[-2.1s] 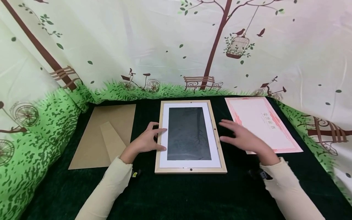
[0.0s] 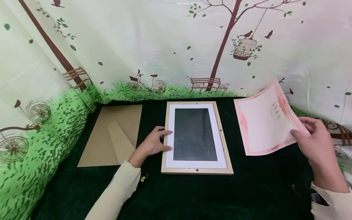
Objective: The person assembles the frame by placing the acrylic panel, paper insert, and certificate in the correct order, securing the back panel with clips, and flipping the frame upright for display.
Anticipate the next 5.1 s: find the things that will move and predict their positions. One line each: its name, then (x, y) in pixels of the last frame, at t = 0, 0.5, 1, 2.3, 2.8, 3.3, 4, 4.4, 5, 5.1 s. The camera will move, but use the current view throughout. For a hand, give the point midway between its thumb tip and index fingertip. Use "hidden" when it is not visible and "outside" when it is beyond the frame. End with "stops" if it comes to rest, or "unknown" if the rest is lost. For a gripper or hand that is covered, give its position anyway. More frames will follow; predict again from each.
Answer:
pink-bordered certificate with white back: (266, 121) (249, 121) (226, 114) (212, 131) (204, 126) (200, 121) (200, 128) (196, 132) stops
left hand: (175, 141) (173, 140) (173, 135) (190, 131) (183, 126) (176, 124) (176, 127) (175, 132) (173, 134) (173, 134)
right hand: (303, 124) (262, 126) (237, 127) (200, 149) (225, 131) (229, 129) (230, 130) (226, 132) stops

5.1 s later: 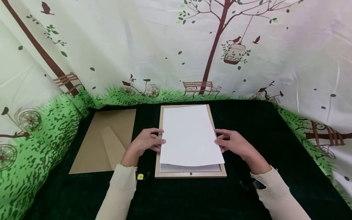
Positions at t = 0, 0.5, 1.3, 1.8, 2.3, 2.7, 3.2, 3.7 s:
left hand: (166, 138) (162, 133) (170, 148) (170, 147) (169, 144) (167, 141) (160, 146) (162, 142)
right hand: (219, 136) (218, 137) (210, 148) (207, 155) (206, 155) (211, 149) (219, 147) (217, 145)

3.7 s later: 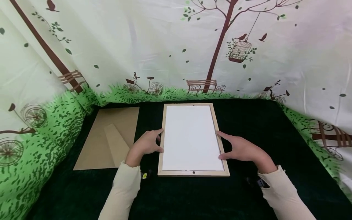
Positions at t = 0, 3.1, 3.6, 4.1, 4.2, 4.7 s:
brown back panel with stand: (110, 137) (111, 137) (116, 137) (121, 137) (124, 137) (138, 140)
left hand: (165, 141) (86, 139) unknown

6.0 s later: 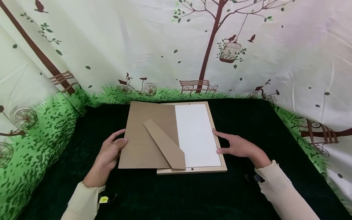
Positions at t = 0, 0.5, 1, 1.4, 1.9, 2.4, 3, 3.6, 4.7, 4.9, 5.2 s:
brown back panel with stand: (152, 134) (158, 134) (158, 133) (164, 133) (168, 133) (175, 133) (179, 134) (179, 132) (187, 132) stops
left hand: (126, 133) (132, 133) (133, 132) (138, 131) (142, 132) (150, 132) (156, 134) (156, 131) (165, 134) (165, 135) (165, 138)

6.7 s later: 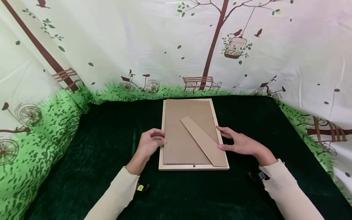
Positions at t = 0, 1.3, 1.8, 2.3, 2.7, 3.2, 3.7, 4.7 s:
left hand: (168, 138) (177, 147) (179, 155) (181, 160) (181, 160) (181, 159) stops
right hand: (221, 136) (219, 136) (200, 107) (200, 107) (199, 108) (192, 109) (191, 108) (192, 105)

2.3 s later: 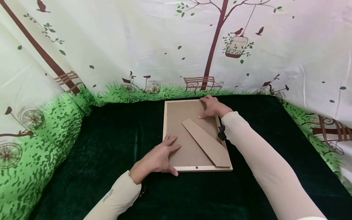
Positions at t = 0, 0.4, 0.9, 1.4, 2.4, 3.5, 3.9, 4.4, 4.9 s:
left hand: (183, 161) (183, 161) (183, 161) (182, 158) (182, 158) (170, 128) (170, 129) stops
right hand: (201, 108) (201, 108) (193, 109) (192, 109) (193, 106) (198, 107) (204, 107) stops

